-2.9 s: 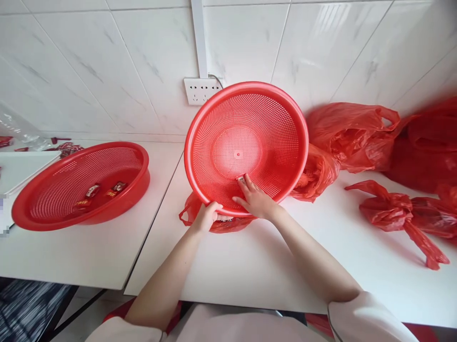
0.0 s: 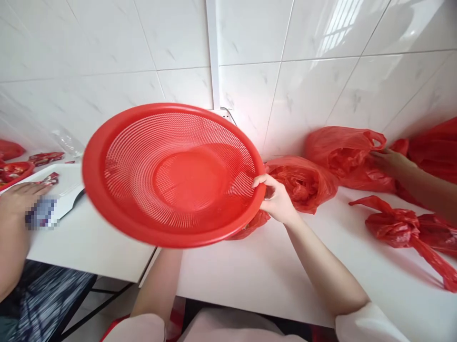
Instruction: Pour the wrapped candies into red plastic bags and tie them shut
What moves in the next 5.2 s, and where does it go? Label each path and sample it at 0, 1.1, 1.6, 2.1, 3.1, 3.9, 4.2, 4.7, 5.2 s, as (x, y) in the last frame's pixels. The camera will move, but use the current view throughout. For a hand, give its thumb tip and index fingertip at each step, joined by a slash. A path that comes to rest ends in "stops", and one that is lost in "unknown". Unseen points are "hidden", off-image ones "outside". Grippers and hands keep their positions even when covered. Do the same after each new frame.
red plastic colander: (175, 176) hidden (120, 190) stops
small red plastic bag: (250, 226) (250, 226) (250, 226) (228, 210) (239, 216) (236, 202) (240, 195) (240, 201) (255, 190)

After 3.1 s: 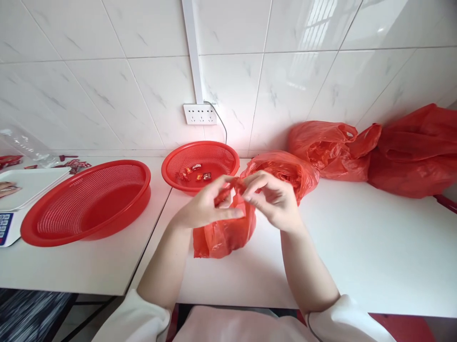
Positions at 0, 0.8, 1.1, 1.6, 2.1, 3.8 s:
small red plastic bag: (224, 226) (220, 211) (223, 204) (223, 212) (238, 198) (380, 202)
left hand: (240, 208)/(239, 190) (218, 166)/(234, 167) (220, 173)/(238, 178) (227, 182)/(246, 174) (205, 172)/(207, 189) (219, 197)/(219, 198)
right hand: (250, 193)/(250, 195) (252, 198)/(255, 193) (244, 190)/(241, 189) (243, 177)/(242, 174) (287, 155)/(275, 167) unknown

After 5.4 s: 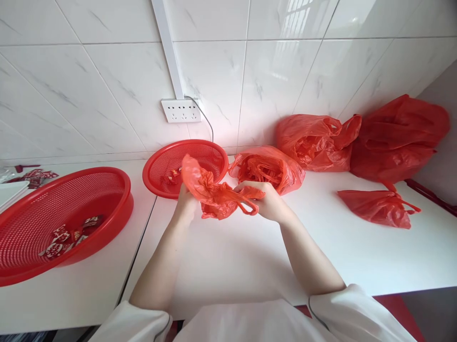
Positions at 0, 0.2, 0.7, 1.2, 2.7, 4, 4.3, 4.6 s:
red plastic colander with sticker: (183, 167) (183, 167) (183, 167) (183, 167) (183, 167) (187, 175) (191, 166) (202, 156)
small red plastic bag: (216, 193) (218, 200) (240, 200) (235, 209) (230, 225) (215, 229) stops
left hand: (200, 179)/(197, 178) (168, 184)/(159, 168) (206, 207)/(216, 210) (200, 199)/(202, 210) (217, 235)/(217, 219) (184, 190)/(200, 196) (198, 202)/(199, 197) (206, 208)/(209, 204)
right hand: (243, 199)/(236, 198) (259, 196)/(247, 196) (264, 195)/(258, 197) (289, 194)/(286, 206) unknown

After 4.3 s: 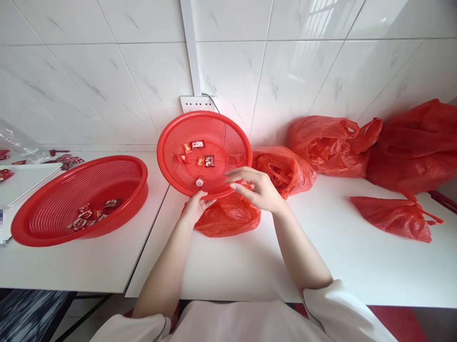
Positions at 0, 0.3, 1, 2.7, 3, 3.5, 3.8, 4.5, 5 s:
red plastic colander with sticker: (204, 155) (215, 146) (240, 149) (231, 146) (206, 141) (193, 139) (213, 141) (201, 141) (206, 143)
red and white wrapped candy: (198, 144) (198, 144) (198, 144) (198, 144) (198, 144) (198, 144) (225, 176) (227, 198) (231, 213)
left hand: (208, 191)/(209, 187) (215, 197)/(218, 194) (222, 203)/(225, 196) (219, 201)/(223, 195) (207, 194)/(210, 188) (201, 190)/(202, 184) (210, 194)/(213, 190) (205, 193)/(207, 189) (209, 194)/(211, 192)
right hand: (234, 186)/(228, 184) (235, 184)/(229, 183) (226, 177)/(223, 169) (218, 196)/(216, 189) (223, 187)/(223, 191) (236, 199)/(226, 200) (224, 192)/(223, 179) (229, 196)/(228, 197) (223, 190)/(221, 181)

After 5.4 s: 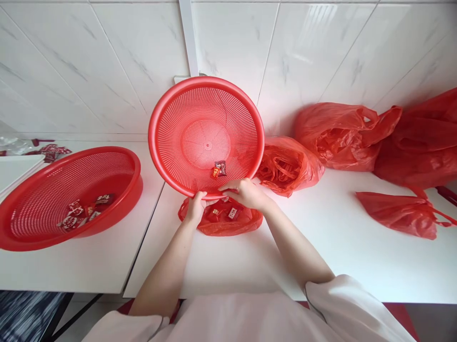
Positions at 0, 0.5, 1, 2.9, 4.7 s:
red plastic colander: (69, 198) (69, 198) (69, 198) (69, 198) (141, 168)
red plastic colander with sticker: (206, 138) (194, 135) (225, 142) hidden (224, 112)
dark square wrapped candy: (221, 168) (221, 168) (221, 168) (217, 190) hidden
left hand: (206, 191)/(209, 189) (202, 190)/(206, 186) (213, 196)/(218, 191) unknown
right hand: (226, 193)/(218, 191) (230, 183)/(223, 185) (222, 197)/(219, 188) (220, 193)/(222, 187) (270, 167)/(281, 154)

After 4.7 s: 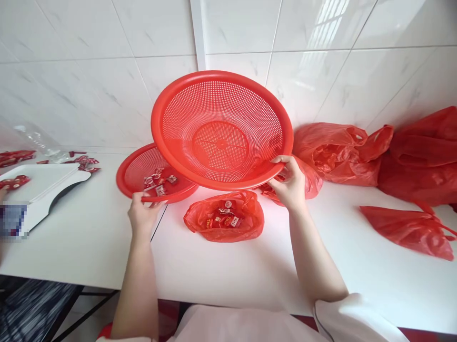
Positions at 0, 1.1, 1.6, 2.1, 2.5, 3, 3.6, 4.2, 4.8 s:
red plastic colander: (159, 174) hidden (203, 167) stops
red plastic colander with sticker: (222, 130) (84, 231) (89, 200) stops
small red plastic bag: (225, 217) (225, 217) (225, 217) (225, 217) (222, 216) (235, 209) (235, 220) (224, 202) (233, 211)
right hand: (264, 174)/(274, 163) (152, 228)/(153, 216) (138, 226)/(138, 194) (201, 218)/(196, 217) (257, 204)/(256, 202) (283, 155)/(278, 153) (247, 189)/(241, 180) (247, 198)/(244, 193) (244, 178)/(243, 184)

